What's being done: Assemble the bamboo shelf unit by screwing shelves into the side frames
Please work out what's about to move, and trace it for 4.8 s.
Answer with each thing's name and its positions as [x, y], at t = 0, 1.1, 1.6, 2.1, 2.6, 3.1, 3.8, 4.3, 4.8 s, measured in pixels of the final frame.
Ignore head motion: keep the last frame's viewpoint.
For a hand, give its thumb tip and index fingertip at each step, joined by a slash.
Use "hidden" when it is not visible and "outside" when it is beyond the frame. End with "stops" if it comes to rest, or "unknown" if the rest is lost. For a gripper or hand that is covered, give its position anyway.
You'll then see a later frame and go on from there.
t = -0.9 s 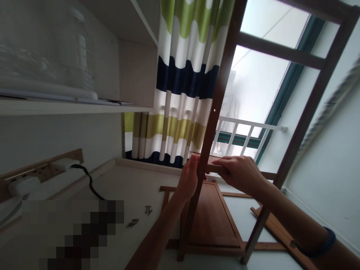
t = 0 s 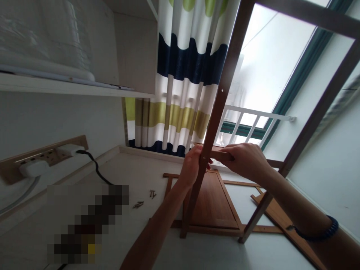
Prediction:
ladder-shaped bamboo side frame: [213, 126] [215, 127] [212, 125] [210, 124] [211, 124] [210, 123] [211, 125] [211, 119] [210, 119]
dark metal screw: [138, 203] [138, 203] [138, 203] [142, 203] [144, 208] [160, 196] [205, 162] [210, 161] hidden
left hand: [201, 147]/[208, 154] [169, 174]/[171, 166] [132, 211]/[137, 206] [136, 209]/[136, 211] [138, 209]/[139, 211] [145, 203]/[145, 206] [202, 168]/[203, 167] [207, 161]/[205, 162] [204, 160]/[196, 156]
right hand: [220, 155]/[218, 157] [220, 154]/[218, 155] [218, 154]/[219, 156] [221, 154]/[219, 158] [224, 154]/[221, 159] [220, 156]/[228, 163] stops

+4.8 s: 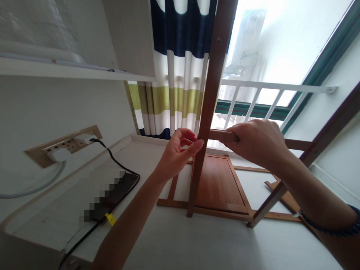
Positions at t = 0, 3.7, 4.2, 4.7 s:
ladder-shaped bamboo side frame: [210, 93] [219, 97] [218, 96] [216, 95]
bamboo shelf panel: [224, 136] [238, 131] stops
left hand: [201, 142]/[194, 138] [215, 127]/[210, 130] unknown
right hand: [225, 136]/[235, 143] [211, 152]/[210, 144] [209, 154]/[204, 146] [209, 151]/[204, 143]

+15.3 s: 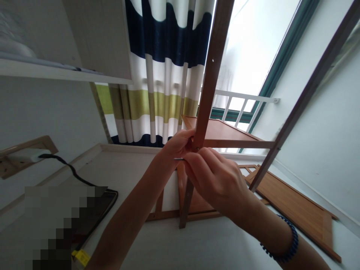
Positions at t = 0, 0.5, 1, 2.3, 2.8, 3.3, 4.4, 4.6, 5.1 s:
metal hex key: [181, 159] [201, 153] [201, 157] hidden [201, 158] [203, 164] [191, 159] [194, 152] [201, 164]
dark metal screw: hidden [197, 151] [198, 151] hidden [198, 153] [201, 156] [190, 153] [192, 155] [197, 157]
right hand: [191, 166]/[189, 167] [209, 153]/[210, 143] [211, 166]/[209, 162] unknown

